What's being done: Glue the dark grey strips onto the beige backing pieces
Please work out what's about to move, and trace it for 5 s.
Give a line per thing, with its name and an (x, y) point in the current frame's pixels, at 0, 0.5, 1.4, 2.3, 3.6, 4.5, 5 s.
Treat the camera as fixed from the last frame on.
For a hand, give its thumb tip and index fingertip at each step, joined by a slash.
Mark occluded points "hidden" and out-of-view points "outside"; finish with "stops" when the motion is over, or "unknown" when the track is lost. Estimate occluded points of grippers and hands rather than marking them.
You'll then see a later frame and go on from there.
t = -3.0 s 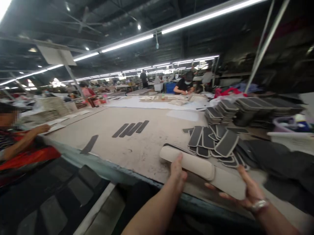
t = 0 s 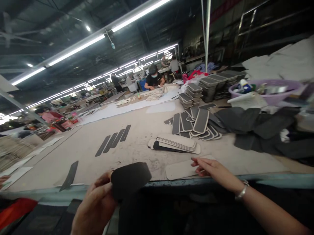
dark grey strip: (130, 179) (185, 158) (191, 167) (192, 167) (190, 167) (193, 167) (194, 167)
left hand: (112, 184)/(115, 175) (157, 163)/(157, 159) (170, 169)/(167, 174) (167, 168)/(166, 171) (168, 169)/(171, 168) stops
right hand: (198, 160)/(192, 161) (213, 153)/(211, 152) (213, 159)/(220, 166) (212, 162)/(221, 169) stops

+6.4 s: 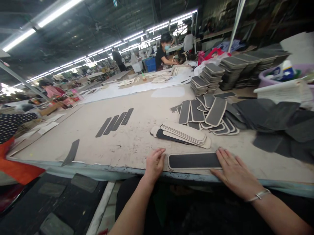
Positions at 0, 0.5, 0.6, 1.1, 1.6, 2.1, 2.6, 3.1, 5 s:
beige backing piece: (195, 161) (195, 161) (195, 161) (195, 161) (194, 164) (193, 110) stops
dark grey strip: (195, 161) (195, 161) (195, 161) (195, 161) (194, 163) (193, 110) stops
left hand: (167, 156)/(168, 150) (181, 175)/(177, 156) (178, 175)/(176, 156) (178, 167)/(177, 156) (183, 173)/(179, 163) (201, 105)/(197, 111) (206, 142)/(199, 137) (198, 142)/(195, 142) outside/(66, 234)
right hand: (213, 169)/(217, 152) (213, 168)/(217, 152) (212, 167)/(218, 151) (213, 168)/(219, 152) (238, 152)/(242, 139) (245, 150)/(244, 138) (229, 156)/(222, 148) (218, 157)/(213, 148) unknown

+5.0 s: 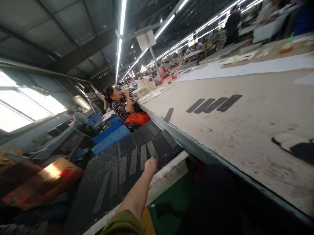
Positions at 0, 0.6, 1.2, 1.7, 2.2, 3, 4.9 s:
dark grey strip: (153, 151) (156, 143) outside outside outside outside hidden
left hand: (168, 164)/(167, 159) (158, 149)/(159, 150) outside outside outside outside unknown

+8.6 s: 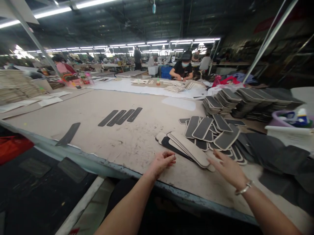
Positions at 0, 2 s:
left hand: (176, 156)/(174, 155) (84, 180)/(83, 178)

